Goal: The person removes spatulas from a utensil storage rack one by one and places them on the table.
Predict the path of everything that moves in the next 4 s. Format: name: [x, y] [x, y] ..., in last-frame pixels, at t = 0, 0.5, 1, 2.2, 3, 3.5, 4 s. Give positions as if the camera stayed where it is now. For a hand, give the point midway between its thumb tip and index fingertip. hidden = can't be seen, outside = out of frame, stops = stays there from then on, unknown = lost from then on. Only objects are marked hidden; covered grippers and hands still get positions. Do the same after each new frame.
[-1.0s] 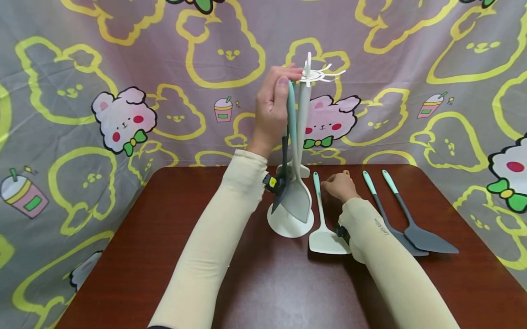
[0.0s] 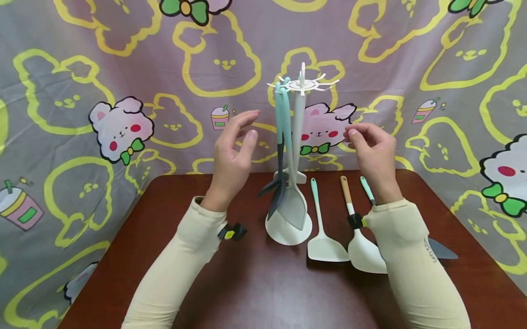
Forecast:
left hand: [256, 121] [243, 159] [246, 172] [254, 180] [258, 183] [260, 182] [265, 180]
right hand: [348, 130] [350, 108] [322, 75] [307, 89] [309, 89] [314, 89] [316, 88]

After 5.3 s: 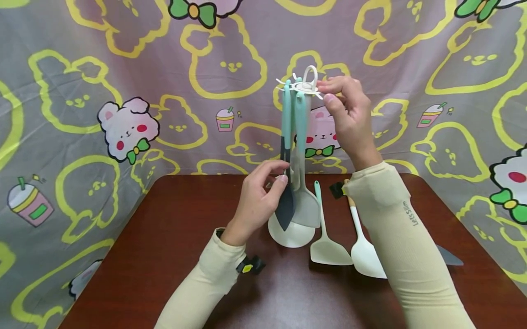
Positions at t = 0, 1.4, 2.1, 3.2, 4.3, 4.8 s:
white spatula with mint handle: [302, 178] [304, 179] [307, 186] [291, 188] [285, 182] [282, 182]
left hand: [288, 172] [304, 157] [307, 165] [297, 166] [292, 162] [289, 160]

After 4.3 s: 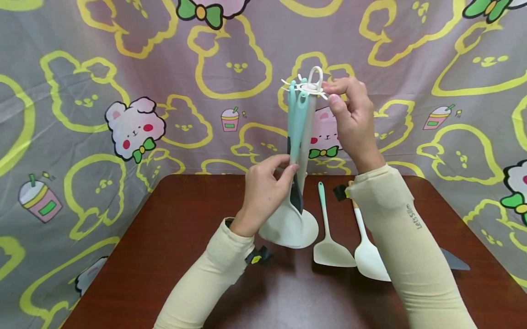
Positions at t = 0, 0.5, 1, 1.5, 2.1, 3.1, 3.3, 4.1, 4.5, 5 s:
white spatula with mint handle: [289, 183] [287, 182] [280, 181] [259, 182] [228, 181] [186, 207] [179, 211] [162, 224] [160, 229] [160, 229]
left hand: [296, 163] [294, 161] [286, 162] [262, 163] [230, 160] [188, 183] [181, 186] [166, 201] [164, 209] [164, 207]

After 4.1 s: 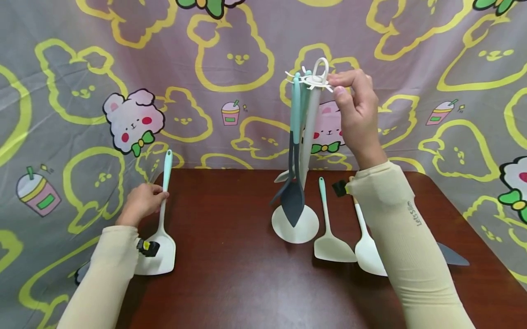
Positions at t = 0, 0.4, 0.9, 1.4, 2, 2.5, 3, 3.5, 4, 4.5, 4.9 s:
left hand: [166, 196] [164, 204] [164, 202] [166, 202] [167, 205] [169, 207] [169, 210] [168, 212] [166, 206] [173, 186] [191, 173]

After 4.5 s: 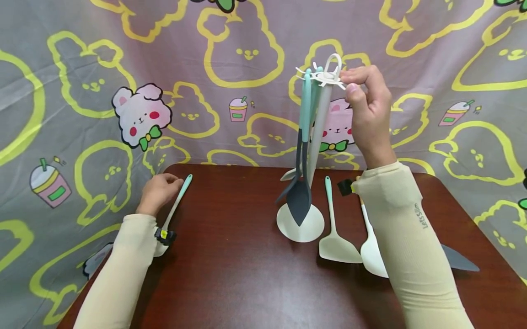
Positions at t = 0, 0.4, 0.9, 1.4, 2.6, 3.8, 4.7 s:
left hand: [179, 181] [197, 169] [221, 172] [249, 173] [299, 150] stops

